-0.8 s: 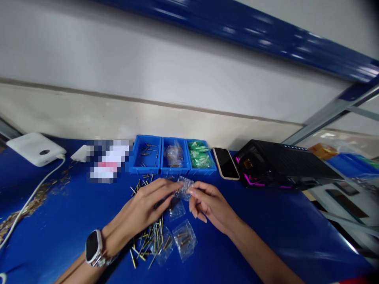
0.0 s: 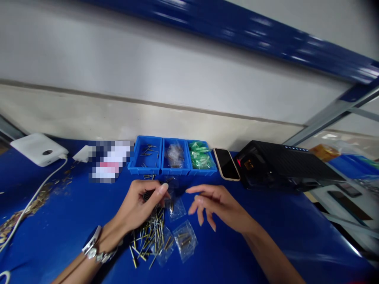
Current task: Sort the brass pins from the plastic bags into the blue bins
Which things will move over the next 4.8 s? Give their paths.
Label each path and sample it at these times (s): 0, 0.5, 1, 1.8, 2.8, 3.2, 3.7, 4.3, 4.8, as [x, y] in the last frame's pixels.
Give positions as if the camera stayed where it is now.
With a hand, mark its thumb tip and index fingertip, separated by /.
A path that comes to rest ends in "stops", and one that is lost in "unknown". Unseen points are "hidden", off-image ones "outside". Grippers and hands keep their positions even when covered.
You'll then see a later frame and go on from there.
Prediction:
small clear plastic bag of pins: [185, 240] [180, 214] [185, 194] [185, 207] [181, 212] [181, 207] [184, 196] [181, 170] hidden
left hand: [168, 184]/[169, 201] [174, 193]/[173, 199] [178, 189]/[177, 196] [186, 206]/[185, 210] [183, 207]/[180, 209] [180, 194]/[181, 202] [178, 199]/[183, 197] [171, 183]/[169, 202] [174, 187]/[169, 204]
right hand: [197, 200]/[187, 192] [186, 220]/[184, 223] [192, 209]/[189, 180] [192, 200]/[196, 218] [192, 210]/[186, 196] [190, 216]/[181, 207] [192, 191]/[189, 203] [197, 194]/[188, 193] [186, 212]/[180, 209]

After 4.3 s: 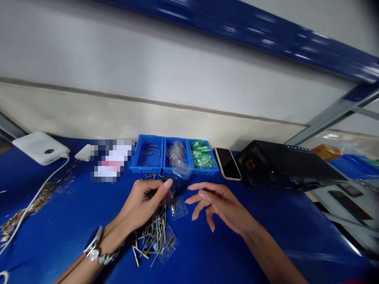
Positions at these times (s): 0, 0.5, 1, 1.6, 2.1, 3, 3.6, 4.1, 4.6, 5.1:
small clear plastic bag of pins: [178, 208] [177, 209] [180, 212] [183, 193] [192, 202] [194, 241] hidden hidden hidden hidden
small clear plastic bag of pins: [175, 185] [175, 185] [175, 185] [175, 185] [175, 185] [175, 185] [174, 186] [179, 186] [186, 229] [186, 162]
small clear plastic bag of pins: hidden hidden hidden hidden hidden hidden hidden hidden [163, 194] [170, 195]
left hand: [173, 183]/[170, 201] [175, 187]/[171, 203] [176, 190]/[172, 202] [176, 191]/[179, 191] [178, 205]/[191, 189] [171, 190]/[173, 192] [173, 189]/[175, 182] [177, 185]/[183, 186] [153, 191]/[165, 187] [168, 192]/[172, 191]
right hand: [199, 194]/[190, 193] [187, 212]/[181, 209] [186, 212]/[184, 212] [187, 204]/[187, 195] [195, 194]/[196, 203] [197, 228]/[202, 233] [187, 201]/[182, 198] [187, 194]/[184, 182] [186, 212]/[189, 218] [186, 199]/[184, 203]

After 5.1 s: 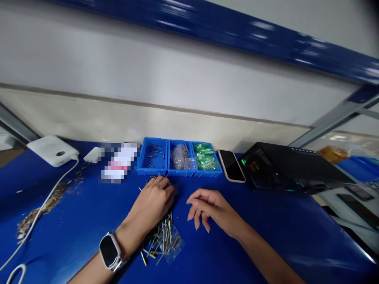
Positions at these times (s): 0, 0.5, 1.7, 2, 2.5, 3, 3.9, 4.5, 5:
small clear plastic bag of pins: [176, 195] [184, 197] [184, 163] stops
small clear plastic bag of pins: hidden hidden [175, 190] [184, 193] [212, 269] hidden hidden hidden hidden
small clear plastic bag of pins: [173, 245] [173, 245] [173, 245] [173, 245] [173, 245] [173, 245] [185, 200] [188, 238] hidden
left hand: [173, 193]/[176, 192] [178, 193]/[182, 193] [173, 190]/[178, 191] [179, 194]/[184, 193] [160, 204]/[179, 198] [157, 195]/[171, 192] [178, 205]/[184, 202] [171, 188]/[172, 211] [159, 206]/[159, 196]
right hand: [191, 200]/[189, 204] [187, 201]/[184, 190] [189, 200]/[188, 195] [187, 200]/[185, 193] [204, 251]/[205, 253] [186, 249]/[178, 222] [192, 201]/[189, 202] [193, 231]/[198, 237] [194, 202]/[191, 204]

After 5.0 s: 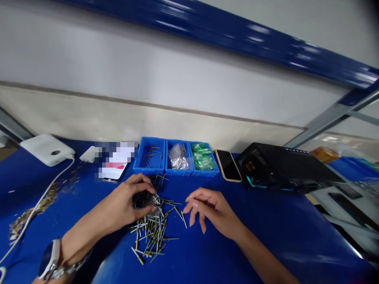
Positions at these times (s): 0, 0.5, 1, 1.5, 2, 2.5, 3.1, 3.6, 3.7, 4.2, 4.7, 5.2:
small clear plastic bag of pins: [155, 202] [160, 202] [178, 203] [180, 212] hidden hidden hidden hidden hidden hidden hidden hidden
pile of loose brass pins: [153, 226] [153, 226] [153, 226] [153, 226] [153, 226] [154, 225] [160, 218] [158, 219] [158, 219] [158, 219] [167, 219] [167, 220]
left hand: [156, 205]/[157, 195] [158, 197]/[163, 201] [176, 195]/[177, 198] [177, 202]/[174, 214] [165, 217]/[161, 178] [164, 270]/[153, 187] [168, 240]/[157, 181] [157, 191]/[131, 155] [160, 185]/[135, 151] [163, 186]/[135, 153] [180, 243]/[162, 189] [176, 235]/[162, 191]
right hand: [191, 201]/[188, 203] [191, 204]/[187, 207] [187, 210]/[179, 203] [185, 218]/[188, 225] [192, 200]/[186, 189] [154, 206]/[156, 180] [169, 230]/[175, 200] [198, 184]/[215, 165] [198, 177]/[214, 159] [197, 176]/[215, 157] [174, 199]/[173, 199] [179, 193]/[176, 195]

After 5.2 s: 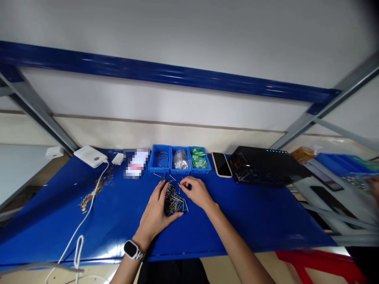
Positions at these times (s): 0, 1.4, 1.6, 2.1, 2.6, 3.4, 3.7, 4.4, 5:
brass pin: [180, 186] [178, 180] [180, 178] [181, 175] hidden hidden hidden hidden hidden
brass pin: hidden hidden hidden hidden [180, 183] [188, 177] [186, 180] [179, 183] [172, 170]
left hand: [181, 211]/[170, 183] [177, 182]/[177, 182] [179, 183]/[179, 177] [174, 179]/[178, 174] [169, 170]/[171, 165] [174, 179]/[177, 178] [175, 180]/[177, 179] [176, 184]/[182, 181] [173, 174]/[169, 161]
right hand: [182, 185]/[180, 186] [179, 177]/[180, 180] [182, 172]/[184, 178] [184, 174]/[187, 182] [184, 186]/[184, 185] [188, 181]/[188, 178] [191, 181]/[189, 181] [179, 185]/[180, 186] [181, 178]/[179, 187]

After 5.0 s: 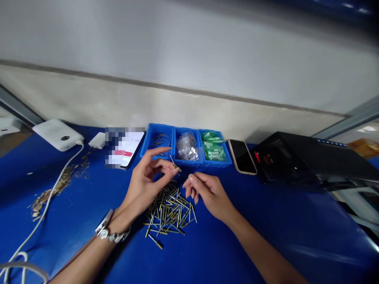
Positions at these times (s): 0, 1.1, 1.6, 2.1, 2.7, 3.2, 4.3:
brass pin: hidden [188, 181] [183, 179] [184, 174] hidden hidden hidden
brass pin: hidden hidden hidden [194, 214] [193, 210] [189, 185] [182, 171]
left hand: [176, 170]/[170, 149] [180, 184]/[193, 176] [183, 185]/[188, 174] [181, 180]/[182, 161] [171, 163]/[170, 152] [180, 186]/[193, 179] [178, 174]/[185, 166]
right hand: [189, 177]/[184, 188] [189, 185]/[188, 185] [193, 181]/[190, 187] [194, 178]/[195, 185] [199, 213]/[198, 212] [190, 189]/[190, 187] [192, 182]/[193, 192]

